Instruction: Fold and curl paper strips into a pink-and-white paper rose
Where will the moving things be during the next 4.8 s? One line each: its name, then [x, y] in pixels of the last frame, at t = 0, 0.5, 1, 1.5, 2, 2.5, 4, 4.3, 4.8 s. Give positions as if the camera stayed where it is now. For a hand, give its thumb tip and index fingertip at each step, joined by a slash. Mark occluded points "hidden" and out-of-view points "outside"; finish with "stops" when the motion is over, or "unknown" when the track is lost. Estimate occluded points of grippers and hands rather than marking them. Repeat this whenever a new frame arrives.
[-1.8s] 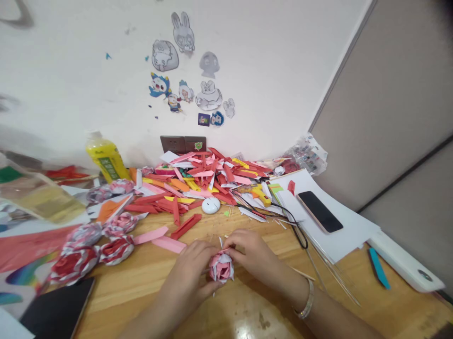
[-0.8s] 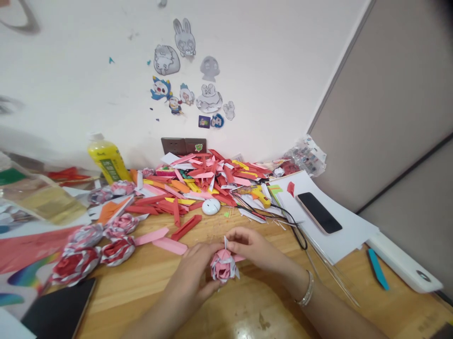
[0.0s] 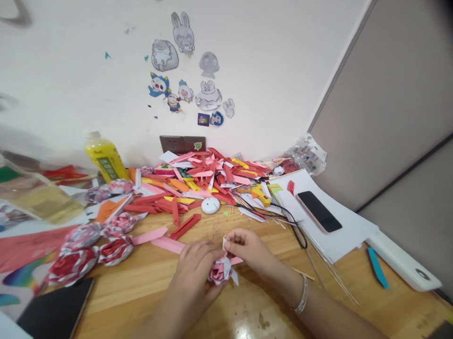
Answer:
pink-and-white paper rose: [221, 269] [221, 272] [222, 275] [221, 274] [217, 265] [220, 263] [219, 285] [219, 287] [218, 293]
left hand: [220, 271]/[228, 257] [218, 272]/[228, 259] [219, 275]/[230, 262] [219, 270]/[228, 264] [219, 267]/[220, 253] [221, 266]/[219, 254] [221, 262]/[216, 266] [220, 262]/[217, 270] [217, 269]/[216, 279]
right hand: [221, 244]/[227, 247] [218, 245]/[225, 250] [217, 246]/[225, 251] [220, 244]/[226, 250] [227, 233]/[227, 241] [221, 246]/[222, 251] [215, 264]/[222, 261] [216, 268]/[221, 265] [216, 272]/[218, 274]

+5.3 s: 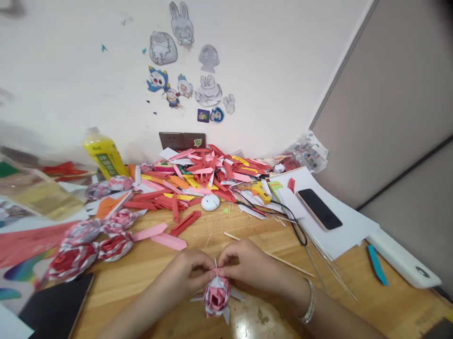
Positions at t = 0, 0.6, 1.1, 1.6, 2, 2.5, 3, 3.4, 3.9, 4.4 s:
pink-and-white paper rose: [217, 295] [215, 290] [215, 281] [210, 279] [210, 277] [210, 274] [210, 231] [210, 237] [200, 244] [207, 253]
wooden skewer stick: [269, 254] [269, 254] [269, 254] [269, 254] [269, 254] [269, 254] [269, 254] [269, 254] [268, 254] [258, 250]
left hand: [216, 270]/[215, 280] [216, 264]/[209, 266] [217, 255]/[207, 262] [215, 250]/[207, 259] [213, 249]/[205, 257] [216, 248]/[206, 254] [192, 227]/[203, 227] [210, 249]/[208, 229] [210, 247]/[202, 229] [216, 257]/[213, 236]
right hand: [216, 274]/[217, 277] [214, 268]/[214, 276] [212, 273]/[205, 280] [210, 271]/[202, 272] [214, 256]/[207, 272] [221, 251]/[213, 250] [225, 235]/[222, 243] [227, 235]/[219, 236] [230, 237]/[230, 232] [222, 240]/[220, 244]

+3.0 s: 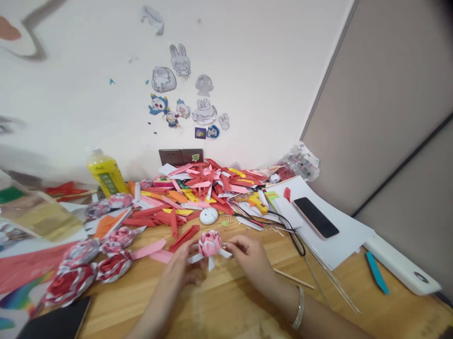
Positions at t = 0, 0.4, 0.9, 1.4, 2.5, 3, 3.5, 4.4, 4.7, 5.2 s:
pink-and-white paper rose: [210, 245] [209, 251] [199, 259] [207, 268] [224, 296] [221, 291] [212, 276] [206, 272] [206, 275] [209, 277]
wooden skewer stick: [269, 267] [269, 267] [269, 267] [258, 262] [283, 234] [249, 236] [240, 235] [243, 256] [248, 258] [253, 268]
left hand: [191, 241]/[202, 241] [209, 263]/[208, 242] [210, 261]/[202, 243] [216, 272]/[213, 250] [236, 318]/[236, 284] [233, 304]/[228, 298] [218, 284]/[221, 269] [215, 274]/[208, 257] [216, 275]/[210, 258] [215, 277]/[211, 260]
right hand: [224, 248]/[221, 256] [226, 248]/[219, 249] [230, 250]/[229, 245] [221, 253]/[219, 258] [300, 213]/[284, 222] [268, 209]/[264, 220] [219, 252]/[215, 248] [217, 263]/[206, 257] [215, 264]/[209, 262] [216, 263]/[212, 268]

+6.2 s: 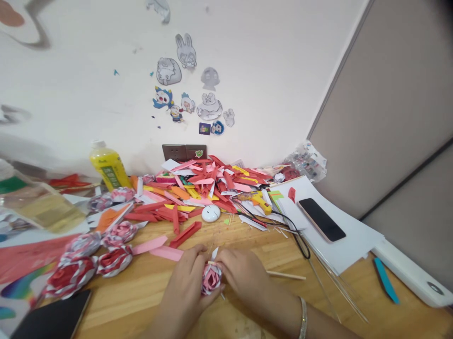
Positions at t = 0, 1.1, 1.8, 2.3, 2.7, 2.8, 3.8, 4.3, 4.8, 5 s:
wooden skewer stick: [257, 270] [258, 267] [258, 268] [258, 268] [258, 267] [259, 267] hidden hidden [268, 275] [266, 267]

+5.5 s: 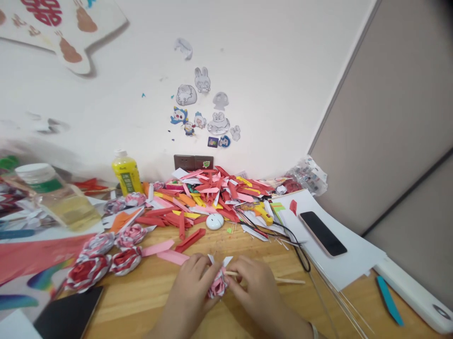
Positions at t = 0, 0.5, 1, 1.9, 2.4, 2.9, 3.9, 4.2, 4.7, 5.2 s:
pink-and-white paper rose: [217, 282] [219, 285] [220, 291] [220, 290] stops
wooden skewer stick: [265, 278] [265, 278] [264, 281] [267, 281] [270, 282] [272, 284] [272, 284] [270, 284] stops
right hand: [226, 274]/[229, 282] [232, 274]/[228, 282] [234, 278]/[229, 286] [233, 277]/[230, 283] [233, 281]/[231, 286] [235, 279]/[232, 288] [236, 277]/[231, 284] [237, 277]/[230, 281] [234, 279]/[229, 284] [236, 274]/[229, 279]

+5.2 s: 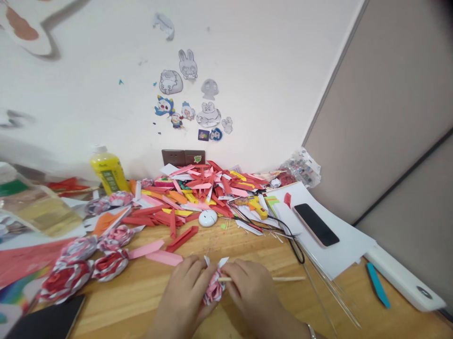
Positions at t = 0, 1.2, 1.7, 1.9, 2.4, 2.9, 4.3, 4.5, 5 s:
pink-and-white paper rose: [213, 287] [215, 263] [209, 267] [215, 277] [217, 281] stops
wooden skewer stick: [261, 279] [260, 263] [259, 273] [264, 274] [265, 280] [266, 282] [265, 283] [265, 282] [264, 278]
left hand: [214, 283]/[219, 267] [218, 268]/[216, 251] [219, 278]/[213, 251] [216, 287]/[216, 257] [216, 285]/[220, 267] stops
right hand: [228, 273]/[222, 278] [233, 278]/[229, 274] [228, 279]/[220, 270] [233, 266]/[226, 268] [225, 267]/[227, 277] [227, 267]/[225, 276] stops

